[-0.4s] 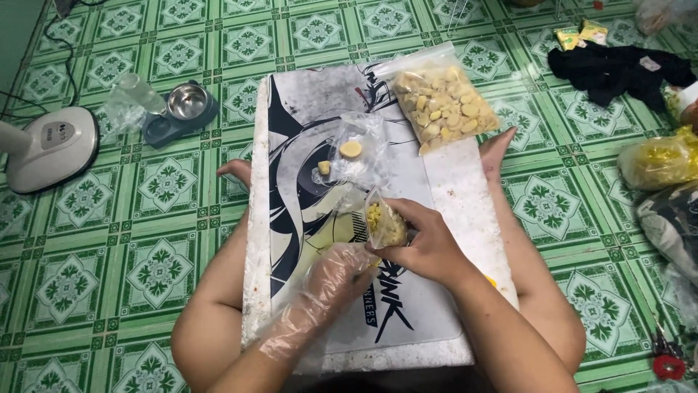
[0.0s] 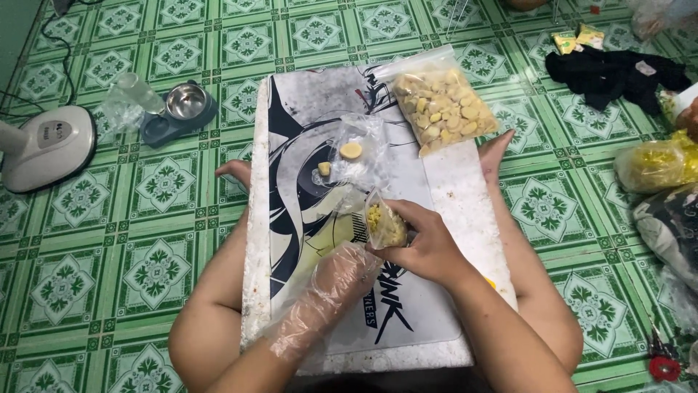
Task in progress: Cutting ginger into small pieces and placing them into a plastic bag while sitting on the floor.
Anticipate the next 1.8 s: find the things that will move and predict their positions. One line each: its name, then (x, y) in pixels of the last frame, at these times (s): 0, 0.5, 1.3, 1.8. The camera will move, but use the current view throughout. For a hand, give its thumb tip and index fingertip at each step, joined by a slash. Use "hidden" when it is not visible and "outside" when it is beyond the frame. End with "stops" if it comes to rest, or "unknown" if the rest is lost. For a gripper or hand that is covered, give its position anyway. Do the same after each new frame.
small clear plastic bag of chopped ginger: (384, 223) (385, 223) (381, 234) (373, 243)
left hand: (379, 269)/(372, 262) (375, 248)/(366, 269) (370, 232)/(327, 235) (352, 236)/(358, 241)
right hand: (371, 254)/(373, 206) (374, 253)/(376, 207) (371, 262)/(368, 216) (363, 269)/(355, 227)

